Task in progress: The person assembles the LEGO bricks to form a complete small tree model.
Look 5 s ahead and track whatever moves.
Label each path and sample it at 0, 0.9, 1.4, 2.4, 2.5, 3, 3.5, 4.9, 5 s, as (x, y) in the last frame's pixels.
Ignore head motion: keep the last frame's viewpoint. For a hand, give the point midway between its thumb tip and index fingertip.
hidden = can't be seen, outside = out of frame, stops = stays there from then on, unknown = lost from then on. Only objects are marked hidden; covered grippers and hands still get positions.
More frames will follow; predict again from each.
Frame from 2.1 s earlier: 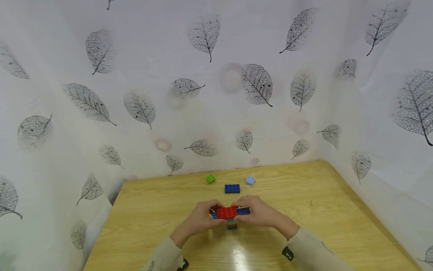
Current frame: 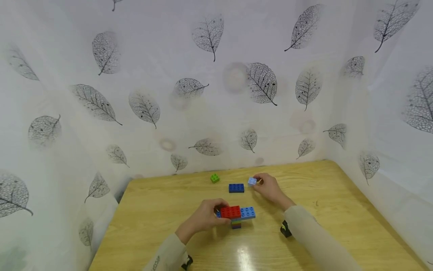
small pale blue square brick: (252, 181) (244, 199) (244, 207) stops
right hand: (253, 183) (245, 202) (245, 210) (246, 214) (246, 214) (245, 213) (243, 211) (244, 185) (243, 186)

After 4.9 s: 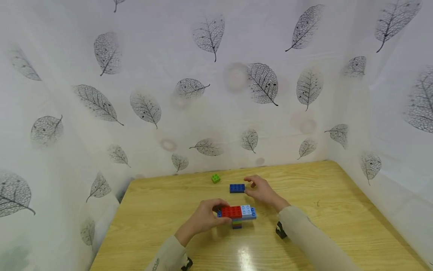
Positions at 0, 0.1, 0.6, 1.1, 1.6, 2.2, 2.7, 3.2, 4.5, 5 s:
dark blue 2x4 brick: (237, 188) (237, 188) (237, 188) (237, 187) (236, 186) (237, 186) (237, 192) (238, 201) (237, 207) (237, 207)
right hand: (245, 186) (244, 186) (243, 187) (242, 188) (241, 188) (242, 187) (241, 193) (244, 203) (242, 210) (243, 210)

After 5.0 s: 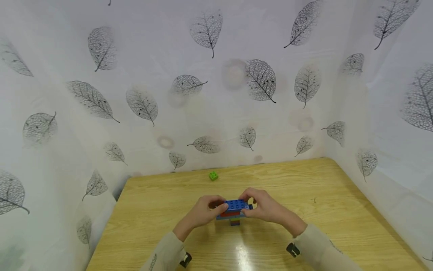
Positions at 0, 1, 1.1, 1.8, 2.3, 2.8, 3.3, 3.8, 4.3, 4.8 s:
small lime green square brick: (213, 175) (213, 175) (213, 175) (214, 175) (213, 175) (214, 175) (219, 178) (226, 184) (232, 194) (233, 201)
left hand: (228, 206) (222, 195) (218, 188) (211, 175) (212, 177) (213, 177) (217, 180) (224, 187) (229, 197) (232, 203)

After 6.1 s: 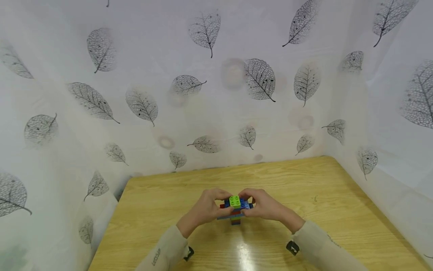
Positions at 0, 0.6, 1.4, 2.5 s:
multicolored LEGO tree assembly: (235, 215) (235, 215) (232, 199) (230, 204)
dark blue 2x4 brick: (239, 205) (236, 207) (230, 187) (229, 193)
small lime green square brick: (235, 201) (235, 201) (230, 181) (228, 188)
left hand: (235, 204) (231, 208) (225, 195) (222, 202)
right hand: (238, 207) (239, 205) (236, 188) (236, 197)

